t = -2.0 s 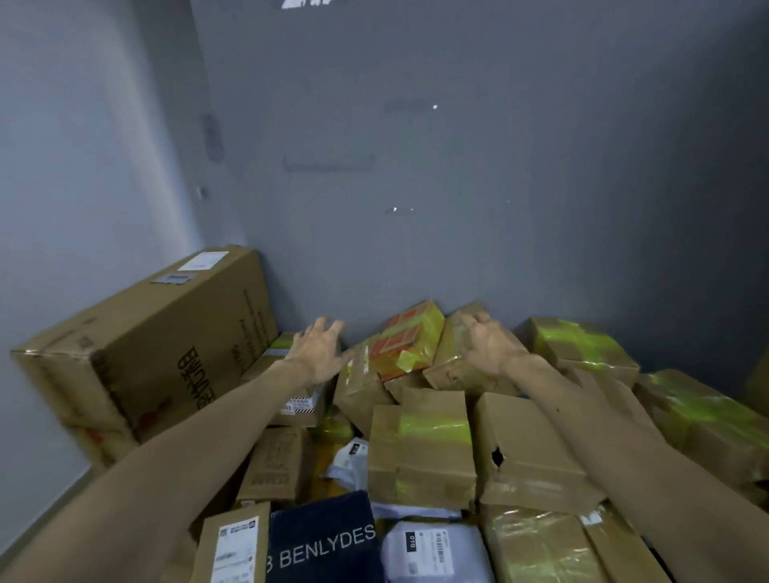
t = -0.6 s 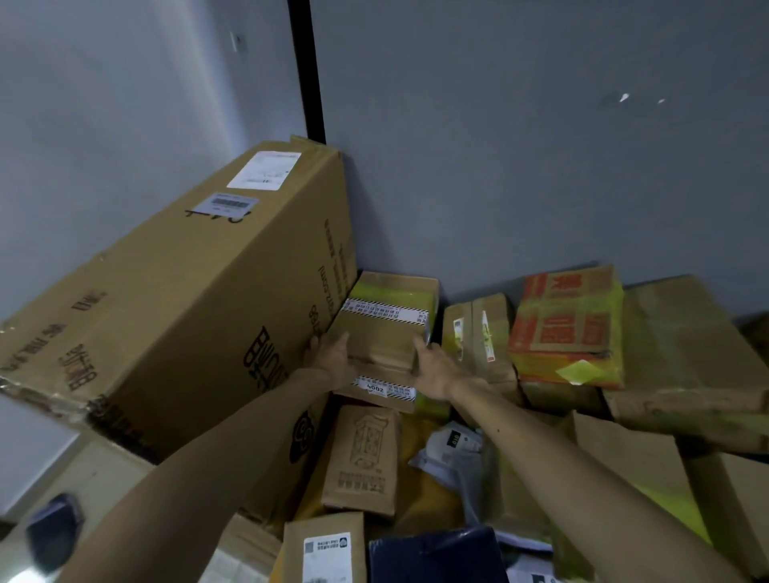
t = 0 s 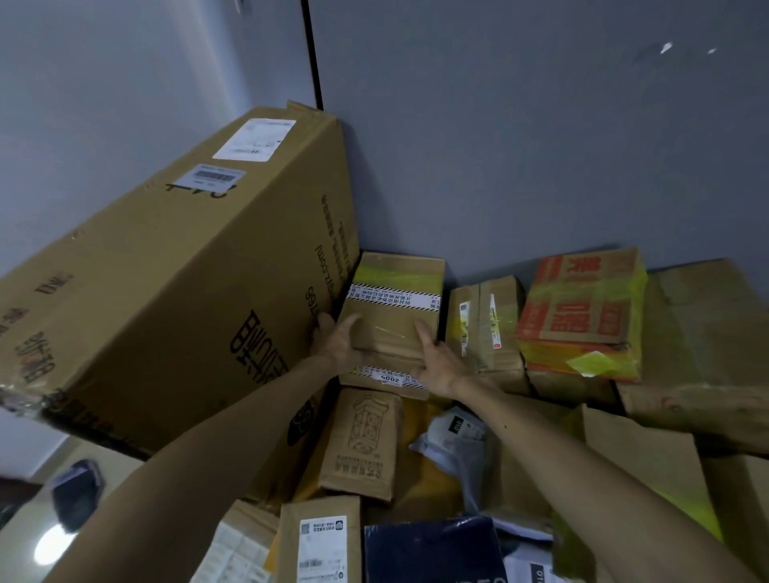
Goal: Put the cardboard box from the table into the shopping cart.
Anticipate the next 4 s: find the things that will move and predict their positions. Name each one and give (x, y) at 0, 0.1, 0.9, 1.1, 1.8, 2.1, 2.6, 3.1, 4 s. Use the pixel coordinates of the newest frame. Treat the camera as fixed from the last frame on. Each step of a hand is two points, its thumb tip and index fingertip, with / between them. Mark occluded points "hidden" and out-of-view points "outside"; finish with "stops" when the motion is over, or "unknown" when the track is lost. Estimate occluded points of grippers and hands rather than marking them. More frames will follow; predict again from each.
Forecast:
cardboard box with black-and-white striped tape: (390, 319) (391, 319) (403, 325) (405, 320) (435, 298) (476, 370) outside hidden hidden
left hand: (369, 356)/(358, 316) (370, 365)/(357, 319) (390, 362)/(372, 315) (394, 364)/(371, 301) (407, 360)/(384, 267) (428, 442)/(413, 318) outside unknown
right hand: (412, 371)/(416, 312) (408, 373)/(418, 312) (419, 377)/(439, 315) (422, 372)/(442, 305) (455, 377)/(499, 284) (492, 469)/(572, 365) outside unknown

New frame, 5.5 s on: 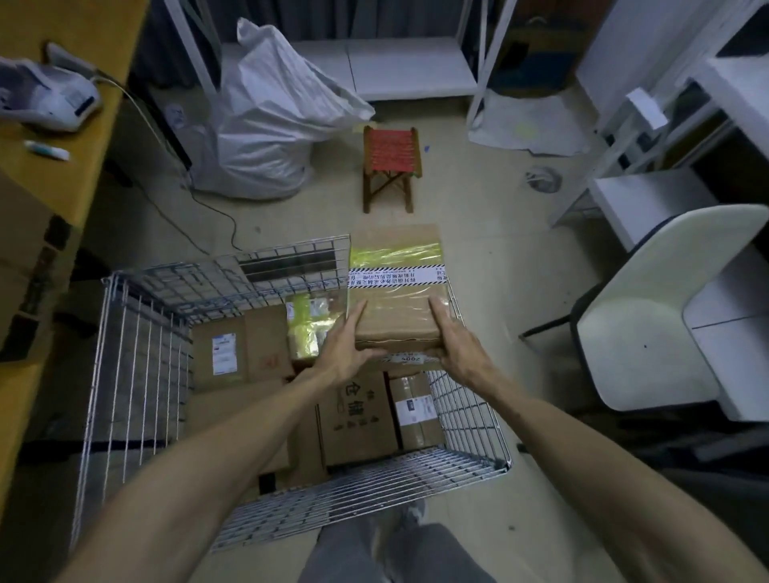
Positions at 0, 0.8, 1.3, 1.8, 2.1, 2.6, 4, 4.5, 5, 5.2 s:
cardboard box with black-and-white striped tape: (398, 293) (389, 309) (391, 311) (393, 314) (391, 312) (391, 311) (401, 364) (401, 364) hidden hidden
left hand: (388, 357)/(364, 299) (386, 355)/(365, 319) (391, 352)/(371, 323) (385, 357)/(383, 326) (382, 355)/(377, 323) (379, 357)/(377, 323) (146, 359)/(88, 324) unknown
right hand: (430, 355)/(429, 292) (409, 331)/(411, 316) (411, 326)/(409, 318) (421, 348)/(413, 322) (422, 348)/(416, 320) (422, 358)/(416, 326) (279, 315)/(258, 255) outside unknown

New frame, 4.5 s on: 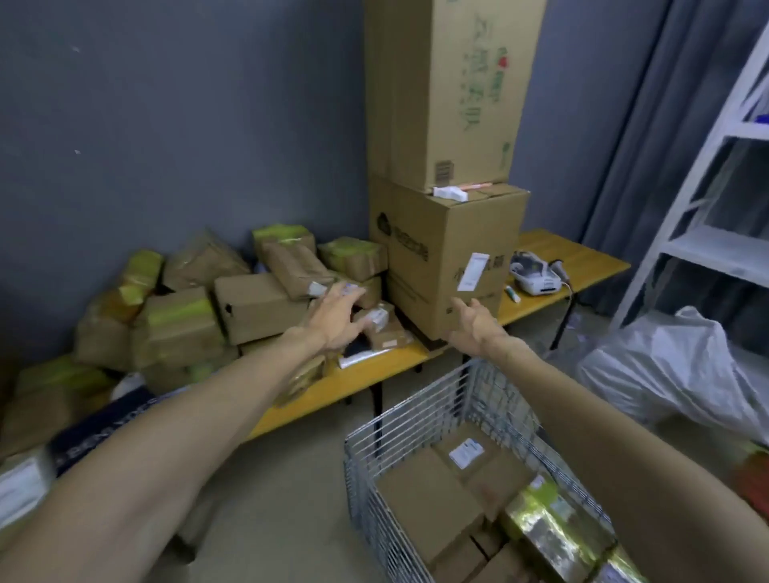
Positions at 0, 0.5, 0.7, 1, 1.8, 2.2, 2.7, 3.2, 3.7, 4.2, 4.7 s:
plain cardboard box with clear tape: (203, 264) (203, 264) (203, 264) (203, 264) (203, 264) (203, 264) (198, 261) (202, 261) (201, 231) (200, 211) (206, 202)
left hand: (370, 317)/(359, 291) (193, 288)/(185, 263) (159, 281)/(148, 257) (131, 272)/(116, 253) (145, 258)/(131, 243) (160, 270)/(151, 258) (183, 279)/(173, 263) (193, 271)/(175, 258) (190, 241)/(172, 220) (187, 222)/(169, 195) (181, 221)/(167, 185)
right hand: (439, 332)/(449, 300) (292, 275)/(309, 248) (272, 272)/(278, 236) (240, 257)/(246, 231) (219, 241)/(220, 222) (203, 250)/(203, 231) (207, 261)/(202, 239) (215, 259)/(210, 237) (228, 231)/(216, 209) (224, 217)/(219, 189) (217, 215)/(222, 183)

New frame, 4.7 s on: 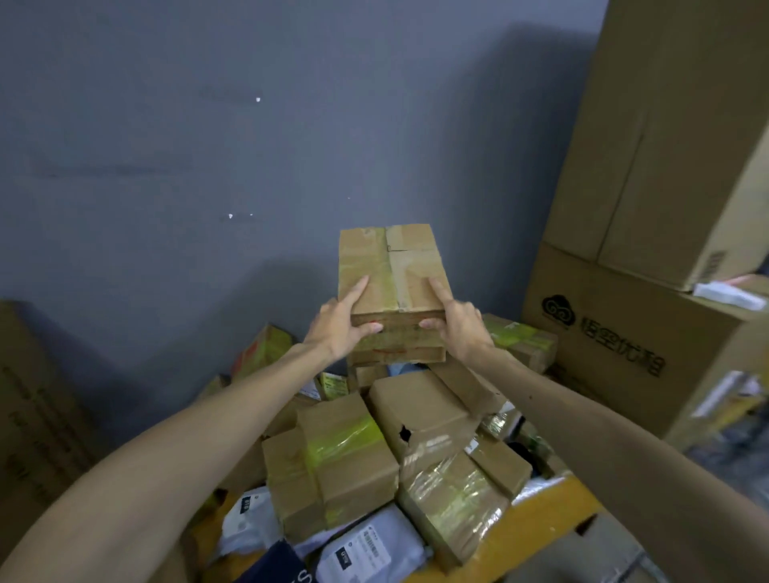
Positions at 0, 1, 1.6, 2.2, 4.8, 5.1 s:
plain cardboard box with clear tape: (393, 290) outside outside outside outside outside
left hand: (384, 326)/(366, 274) (756, 473)/(752, 388) outside outside outside outside
right hand: (427, 318)/(436, 273) outside outside outside outside outside

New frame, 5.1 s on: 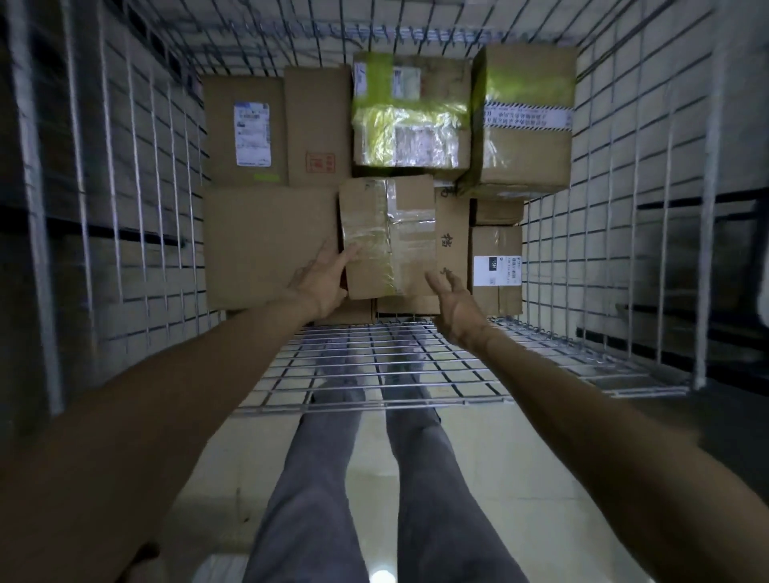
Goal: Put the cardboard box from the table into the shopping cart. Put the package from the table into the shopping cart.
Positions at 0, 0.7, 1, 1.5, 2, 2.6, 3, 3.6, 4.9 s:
left hand: (343, 291)/(355, 239) outside unknown
right hand: (442, 321)/(432, 268) outside unknown

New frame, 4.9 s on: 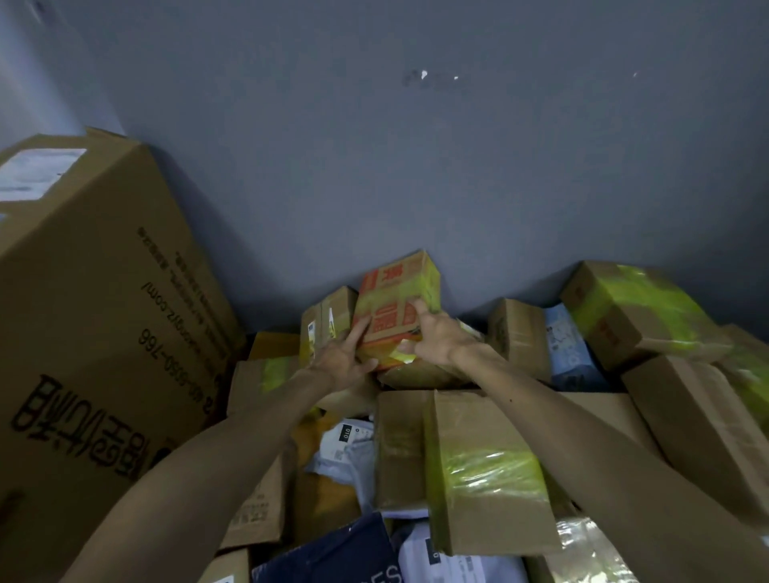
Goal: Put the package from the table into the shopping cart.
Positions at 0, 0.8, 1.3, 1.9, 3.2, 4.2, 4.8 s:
red-printed package with yellow tape: (398, 308) (417, 308) (461, 294) (697, 418) hidden hidden outside
left hand: (377, 361)/(367, 315) (407, 356)/(388, 303) (437, 345)/(428, 272) (610, 485)/(640, 373) unknown
right hand: (399, 343)/(412, 298) (429, 353)/(445, 293) (470, 346)/(504, 272) (668, 516)/outside unknown

